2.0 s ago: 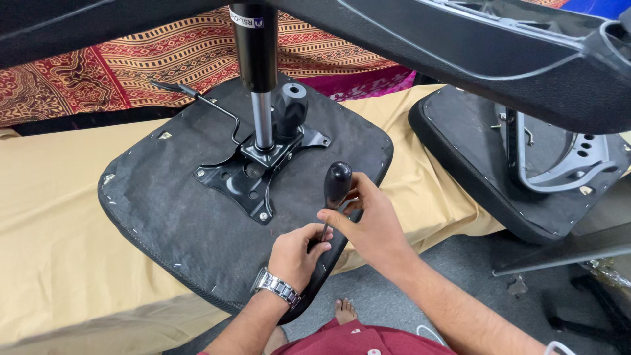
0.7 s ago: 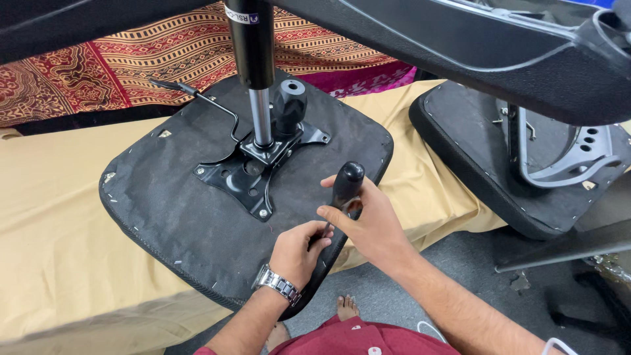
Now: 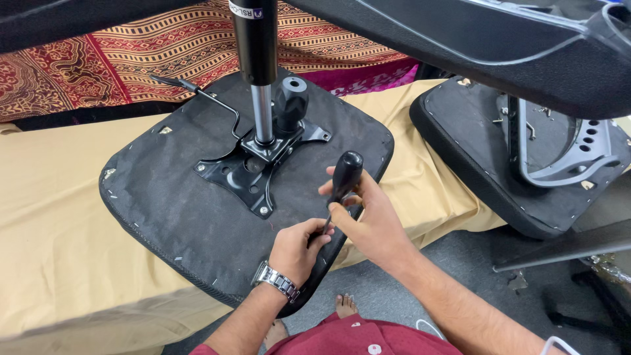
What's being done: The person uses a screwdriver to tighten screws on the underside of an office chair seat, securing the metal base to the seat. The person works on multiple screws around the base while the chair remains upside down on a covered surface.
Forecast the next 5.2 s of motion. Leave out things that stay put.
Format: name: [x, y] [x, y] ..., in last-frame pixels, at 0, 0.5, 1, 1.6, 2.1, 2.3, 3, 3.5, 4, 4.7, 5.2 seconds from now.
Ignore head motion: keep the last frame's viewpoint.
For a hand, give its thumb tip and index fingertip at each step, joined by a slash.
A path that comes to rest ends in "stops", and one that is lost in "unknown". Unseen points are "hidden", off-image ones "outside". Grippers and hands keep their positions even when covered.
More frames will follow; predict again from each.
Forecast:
black-handled screwdriver: [344, 181] [342, 182] [342, 185] [334, 188] [333, 192] [341, 185] [339, 179] [343, 183] [345, 182] [340, 185] [339, 183]
right hand: [334, 208]/[332, 174] [324, 208]/[331, 176] [320, 212]/[326, 181] [319, 212]/[327, 187] [318, 218]/[327, 197] [329, 211]/[329, 183] [327, 203]/[332, 175] [331, 207]/[332, 172] [332, 205]/[333, 167] [319, 211]/[325, 181] [322, 206]/[326, 178]

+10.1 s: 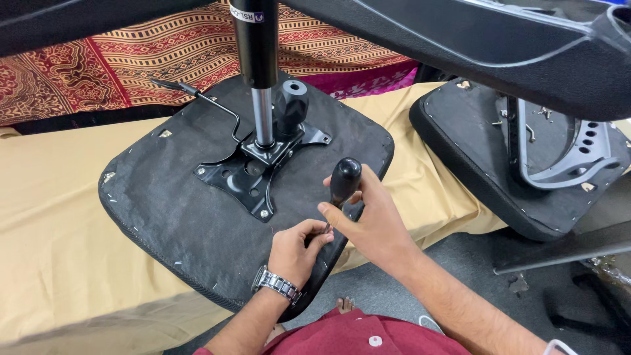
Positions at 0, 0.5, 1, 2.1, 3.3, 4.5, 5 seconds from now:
black-handled screwdriver: [342, 186] [350, 188] [346, 185] [341, 172] [335, 178] [349, 174] [349, 177]
right hand: [325, 208]/[333, 181] [325, 209]/[333, 184] [321, 208]/[331, 185] [329, 195]/[330, 155] [325, 203]/[327, 170] [329, 199]/[335, 169] [329, 205]/[333, 170]

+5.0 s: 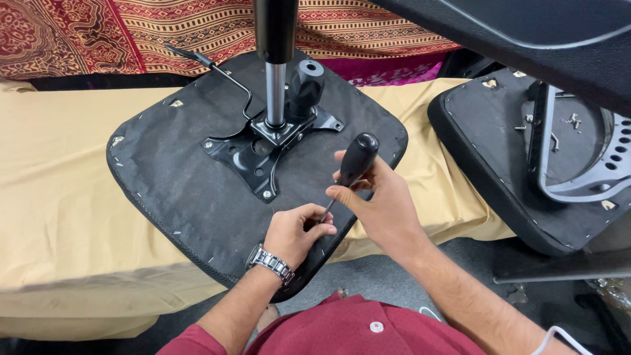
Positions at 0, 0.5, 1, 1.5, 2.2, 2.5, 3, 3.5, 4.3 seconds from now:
right hand: [330, 193]/[339, 157] [331, 190]/[341, 144] [336, 186]/[339, 153] [334, 192]/[336, 153] [330, 192]/[337, 163] [328, 193]/[338, 165] [327, 192]/[336, 167] [327, 192]/[338, 166] [319, 195]/[328, 164]

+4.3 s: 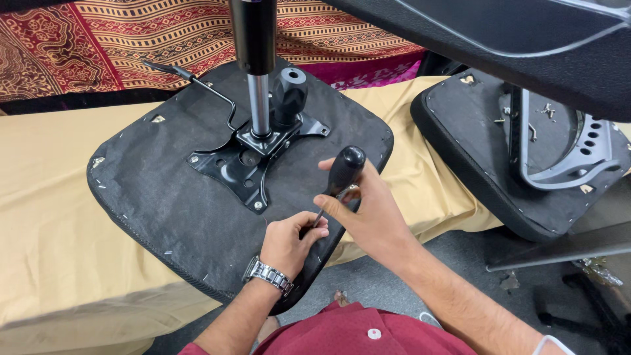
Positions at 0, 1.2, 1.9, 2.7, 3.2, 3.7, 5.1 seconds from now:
black-handled screwdriver: [341, 177] [351, 171] [349, 165] [351, 177] [347, 171] [349, 167] [352, 173]
right hand: [319, 203]/[326, 171] [334, 193]/[338, 163] [333, 190]/[340, 153] [331, 204]/[335, 173] [332, 195]/[338, 167] [337, 196]/[337, 164] [329, 203]/[341, 164]

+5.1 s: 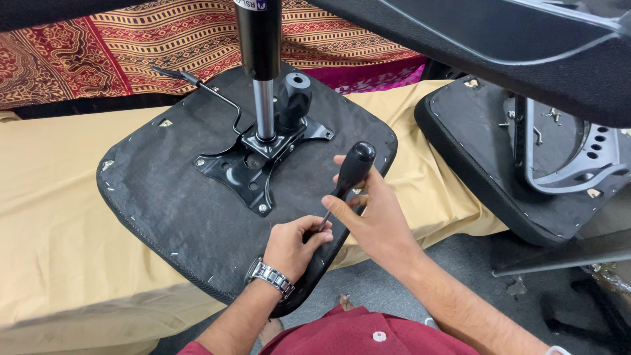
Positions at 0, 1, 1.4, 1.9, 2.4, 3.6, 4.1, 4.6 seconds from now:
black-handled screwdriver: [351, 174] [357, 179] [351, 178] [335, 170] [343, 167] [344, 180] [334, 175] [349, 174]
right hand: [329, 203]/[340, 164] [328, 201]/[334, 178] [325, 201]/[331, 177] [322, 199]/[326, 166] [328, 191]/[336, 171] [320, 208]/[326, 178] [325, 205]/[326, 166] [330, 200]/[339, 158]

